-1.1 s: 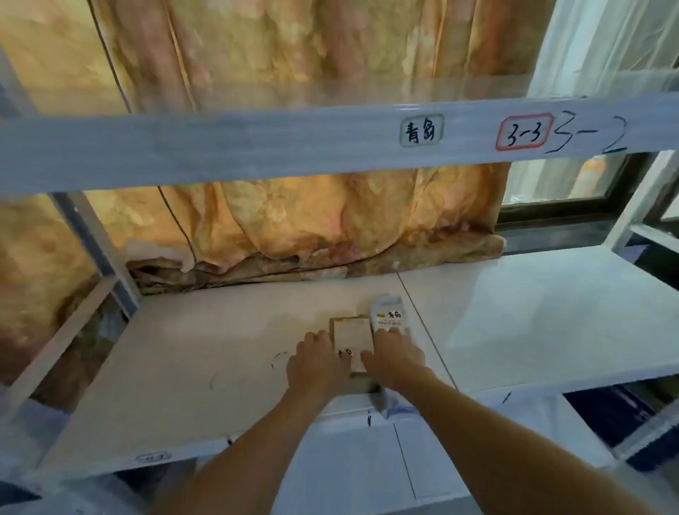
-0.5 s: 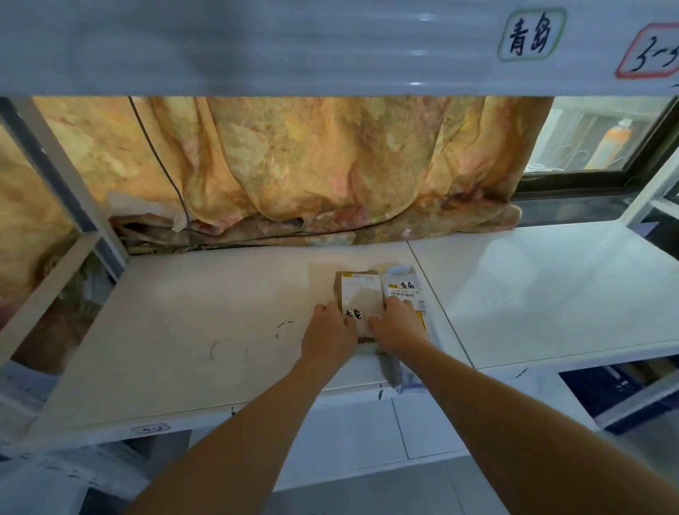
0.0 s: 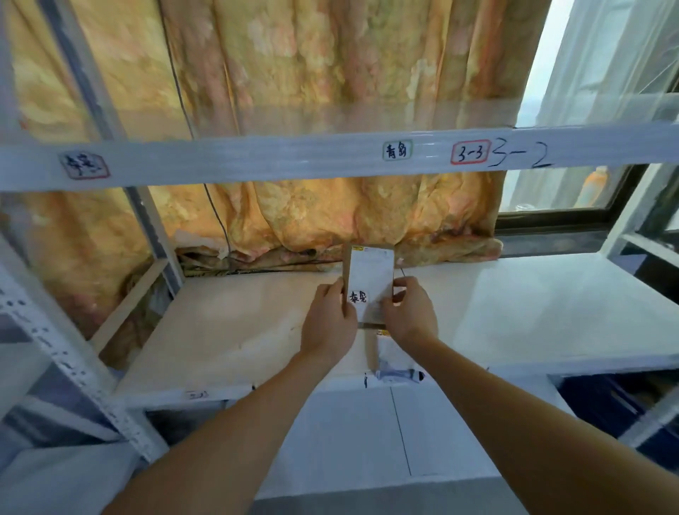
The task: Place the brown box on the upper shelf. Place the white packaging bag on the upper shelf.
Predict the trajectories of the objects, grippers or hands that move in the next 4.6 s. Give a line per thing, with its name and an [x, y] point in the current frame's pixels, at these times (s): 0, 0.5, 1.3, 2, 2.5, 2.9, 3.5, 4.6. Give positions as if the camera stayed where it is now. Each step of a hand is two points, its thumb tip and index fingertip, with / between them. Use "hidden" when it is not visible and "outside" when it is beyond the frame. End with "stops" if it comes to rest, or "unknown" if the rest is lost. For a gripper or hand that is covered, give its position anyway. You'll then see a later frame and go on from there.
brown cardboard box with white label: [368, 287] [466, 278] [387, 160] [80, 91] [106, 117] [96, 111] stops
left hand: [348, 300]/[350, 281] [448, 323]/[449, 283] [347, 217]/[327, 149] outside/[31, 59] [32, 70]/[63, 103] [123, 39]/[141, 38] [425, 300]/[425, 295] [384, 351]/[385, 349]
right hand: [386, 290]/[391, 285] [518, 294]/[518, 273] [453, 205]/[461, 165] [70, 106]/[71, 77] [94, 105]/[90, 81] [181, 65]/[187, 43] [467, 296]/[463, 285] [411, 358]/[415, 351]

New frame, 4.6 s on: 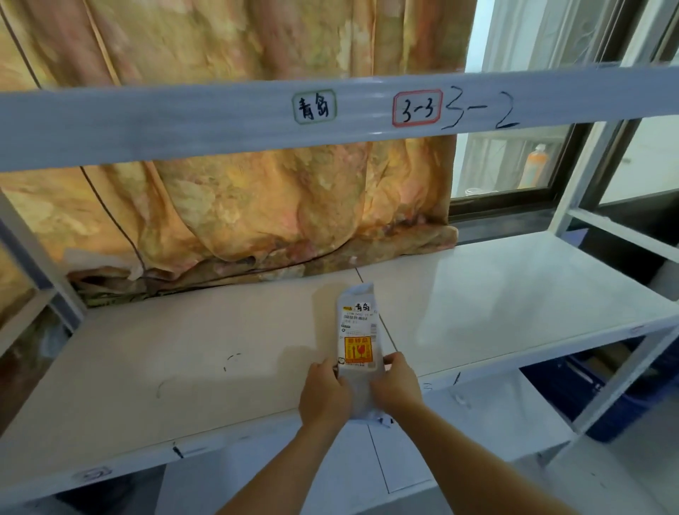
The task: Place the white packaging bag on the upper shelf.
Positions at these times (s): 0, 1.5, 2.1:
white packaging bag with yellow sticker: [360, 348] outside outside
left hand: [340, 372]/[342, 369] [445, 10]/outside outside
right hand: [374, 377]/[378, 367] [647, 76]/outside outside

